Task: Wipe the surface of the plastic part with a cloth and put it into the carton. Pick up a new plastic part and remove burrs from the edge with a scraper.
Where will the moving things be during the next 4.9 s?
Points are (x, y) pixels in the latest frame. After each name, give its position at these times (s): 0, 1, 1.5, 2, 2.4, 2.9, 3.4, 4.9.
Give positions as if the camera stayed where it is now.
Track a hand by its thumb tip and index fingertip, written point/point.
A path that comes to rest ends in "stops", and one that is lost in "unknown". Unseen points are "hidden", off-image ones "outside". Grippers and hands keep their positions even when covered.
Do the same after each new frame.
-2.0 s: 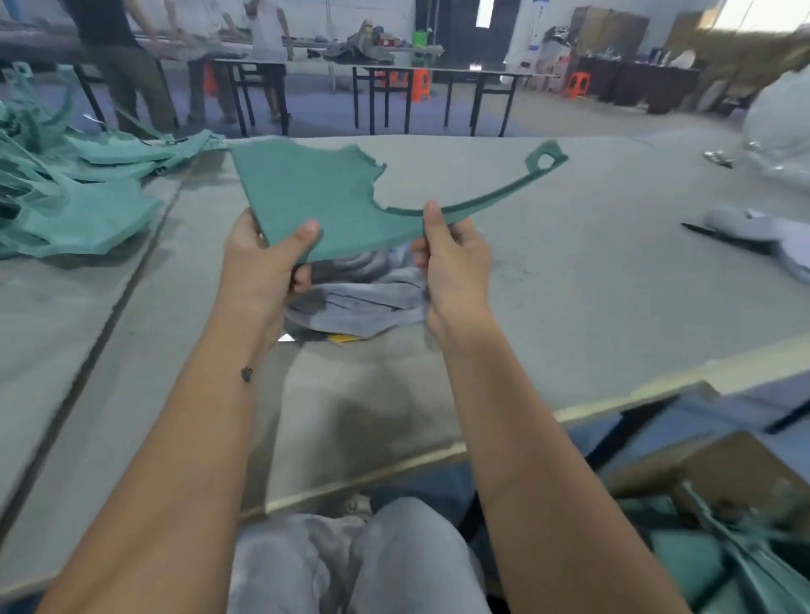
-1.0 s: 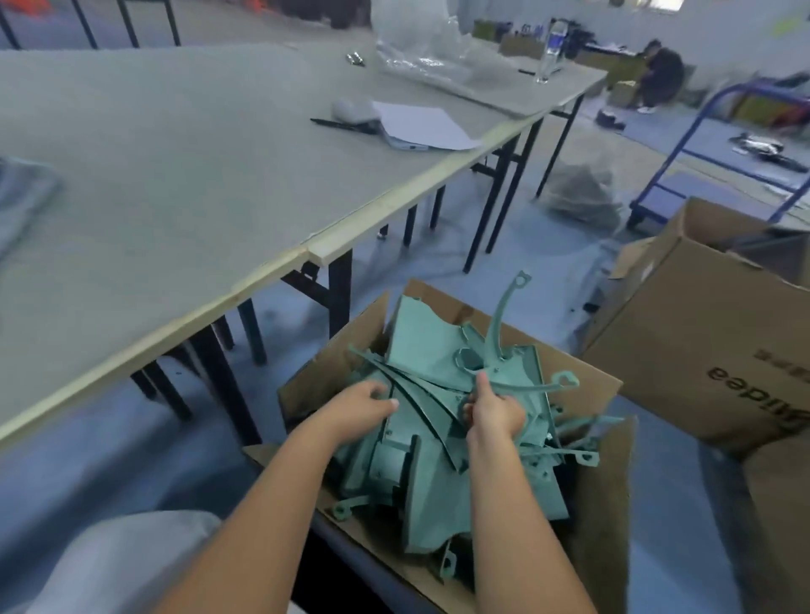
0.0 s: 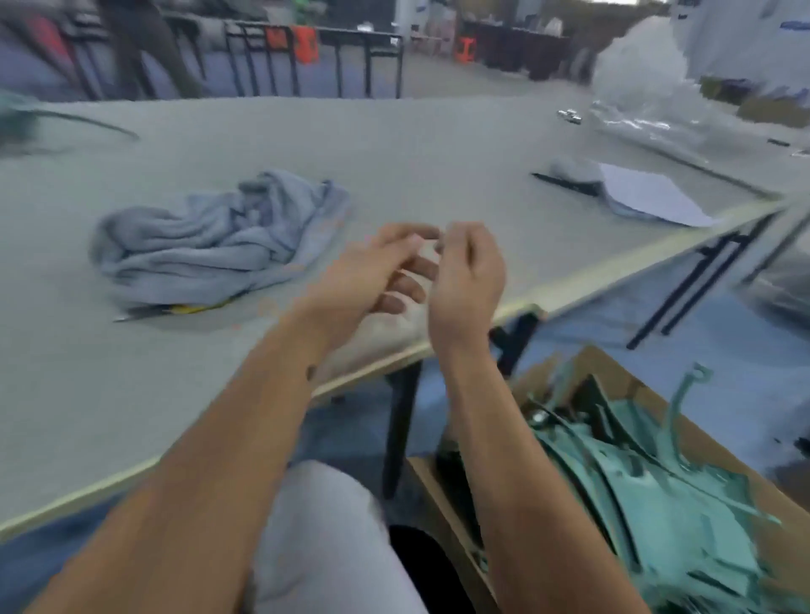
second teal plastic part with curved arm: outside outside outside outside outside (42, 237) (53, 206) (38, 193)
gray-blue cloth: (221, 243) (256, 171) (255, 203) stops
yellow-handled scraper knife: (173, 310) (173, 310) (188, 278) (221, 208) (93, 192) (96, 222) (145, 189) (76, 259)
left hand: (414, 237)/(441, 240) outside outside (16, 260)/outside outside outside/(98, 227) (24, 217)/(23, 199) (30, 218)/(60, 206)
right hand: (455, 232)/(441, 251) (219, 213)/(222, 194) (188, 286)/(196, 281) (211, 211)/(214, 218) (85, 205)/(69, 221) (101, 229)/(83, 243) (156, 187)/(131, 211) (85, 261)/(104, 285)

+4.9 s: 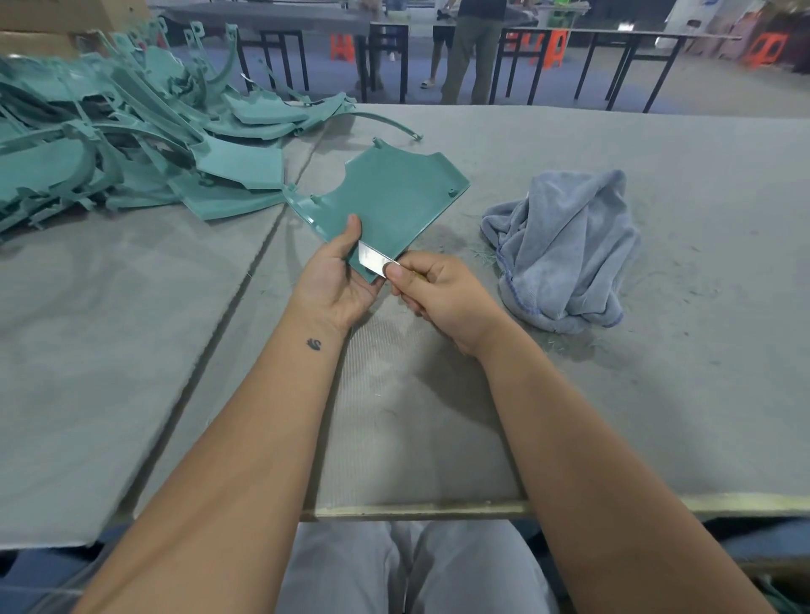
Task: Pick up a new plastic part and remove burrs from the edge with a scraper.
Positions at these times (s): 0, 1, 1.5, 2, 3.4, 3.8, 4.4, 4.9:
yellow-handled scraper knife: (386, 266) (440, 223) (476, 224) (467, 219) (431, 240) (442, 230) (423, 235) (422, 244)
left hand: (358, 217)/(381, 211) (358, 223)/(379, 214) (371, 236)/(376, 217) stops
right hand: (388, 267)/(397, 293) (441, 231)/(440, 254) (481, 219)/(452, 234) (466, 223)/(457, 229) (437, 246)/(434, 257) (448, 239)/(442, 247) (430, 246)/(426, 256) (425, 258)/(415, 263)

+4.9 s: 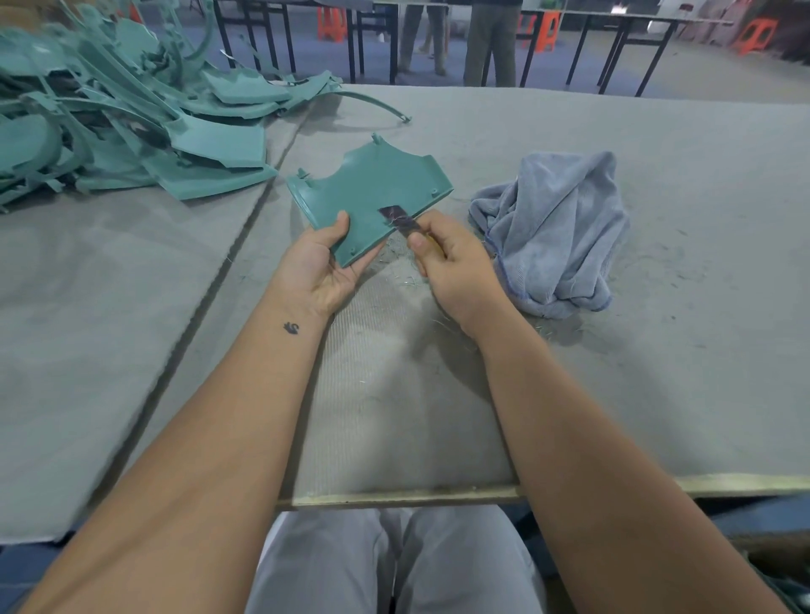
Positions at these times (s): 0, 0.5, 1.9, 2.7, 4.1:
second teal plastic part with curved arm: (364, 195) (365, 191) (346, 179) (338, 170) (335, 181)
yellow-handled scraper knife: (409, 228) (409, 225) hidden (412, 222) (475, 207)
left hand: (352, 217)/(363, 202) (351, 211)/(365, 197) (365, 218)/(353, 185) (354, 210)/(355, 176) (327, 194)/(312, 162)
right hand: (412, 242)/(402, 247) (415, 236)/(412, 248) (431, 213)/(411, 232) (414, 234)/(415, 248) (464, 204)/(464, 211)

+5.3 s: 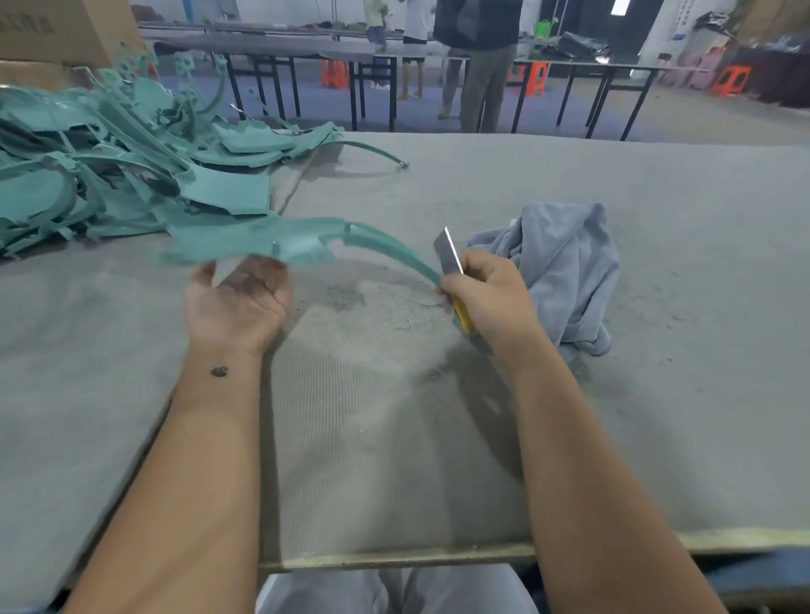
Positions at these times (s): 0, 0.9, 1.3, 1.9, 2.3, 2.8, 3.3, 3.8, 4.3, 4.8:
second teal plastic part with curved arm: (285, 238) (402, 235) (395, 206) (405, 198) (406, 203) (419, 214) (425, 225) (437, 228) (449, 212) (459, 218)
yellow-handled scraper knife: (454, 279) (426, 267) (433, 255) (434, 259) (387, 272) (399, 270) (413, 253) (413, 283) (383, 272) (396, 272)
left hand: (224, 252)/(265, 240) (413, 297)/(411, 297) (369, 255)/(384, 273) (395, 288)/(411, 279) (413, 273)/(400, 289) (417, 282)/(414, 284) (399, 273)/(416, 284) (385, 291)/(402, 301) (406, 289)/(392, 293) (412, 285)/(413, 293)
right hand: (444, 283)/(446, 294) (417, 265)/(412, 263) (442, 245)/(407, 266) (436, 255)/(413, 270) (402, 276)/(412, 302) (408, 266)/(418, 299) (423, 258)/(421, 286) (413, 263)/(412, 286) (400, 283)/(410, 304) (408, 273)/(421, 301)

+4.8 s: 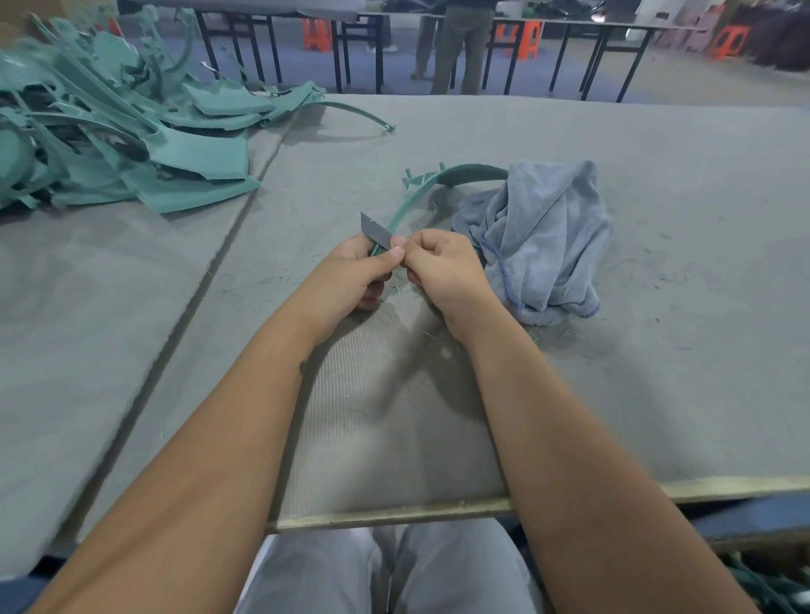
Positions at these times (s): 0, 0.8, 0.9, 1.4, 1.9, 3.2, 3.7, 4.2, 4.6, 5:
second teal plastic part with curved arm: (445, 176) (434, 193) (432, 194) (410, 186) (447, 194) (452, 198) (456, 198) (416, 197) (410, 205) (403, 216)
yellow-handled scraper knife: (381, 235) (431, 207) (423, 211) (386, 224) (379, 229) (436, 210) (445, 210) (424, 203) (417, 214) (465, 216)
left hand: (398, 249)/(399, 257) (380, 230)/(369, 270) (377, 235)/(389, 251) (357, 240)/(369, 242) (396, 235)/(400, 259) (386, 225)/(398, 250) (388, 231)/(400, 255) (338, 219)/(357, 221) (347, 218)/(354, 201) (353, 215)/(351, 214)
right hand: (394, 237)/(407, 264) (434, 216)/(437, 247) (429, 216)/(431, 248) (398, 231)/(398, 252) (397, 239)/(399, 260) (444, 217)/(436, 239) (452, 216)/(442, 238) (425, 216)/(430, 240) (417, 222)/(413, 241) (471, 222)/(455, 231)

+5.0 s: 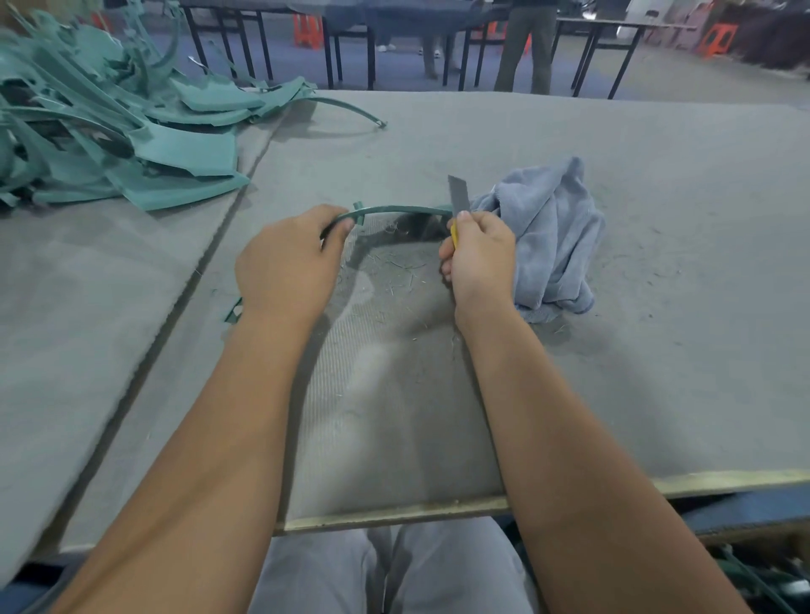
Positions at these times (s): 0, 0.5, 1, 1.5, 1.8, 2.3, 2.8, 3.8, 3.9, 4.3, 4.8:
yellow-handled scraper knife: (458, 213) (452, 223) (431, 227) (430, 225) (431, 226) (428, 223) (423, 225) (411, 227) (434, 223) (428, 226) (427, 225)
left hand: (344, 212)/(342, 211) (344, 216)/(340, 228) (366, 222)/(361, 225) (367, 222)/(359, 225) (367, 226)/(357, 235) (374, 225)/(364, 236) (380, 234)/(371, 242) (372, 221)/(365, 230) (369, 219)/(365, 229) (368, 218)/(362, 234) (374, 224)/(364, 235)
right hand: (464, 218)/(448, 228) (456, 229)/(440, 240) (438, 230)/(427, 244) (436, 228)/(426, 248) (437, 230)/(427, 247) (434, 227)/(426, 248) (429, 228)/(421, 247) (421, 234)/(424, 257) (437, 232)/(440, 253) (434, 235)/(434, 254) (433, 234)/(431, 254)

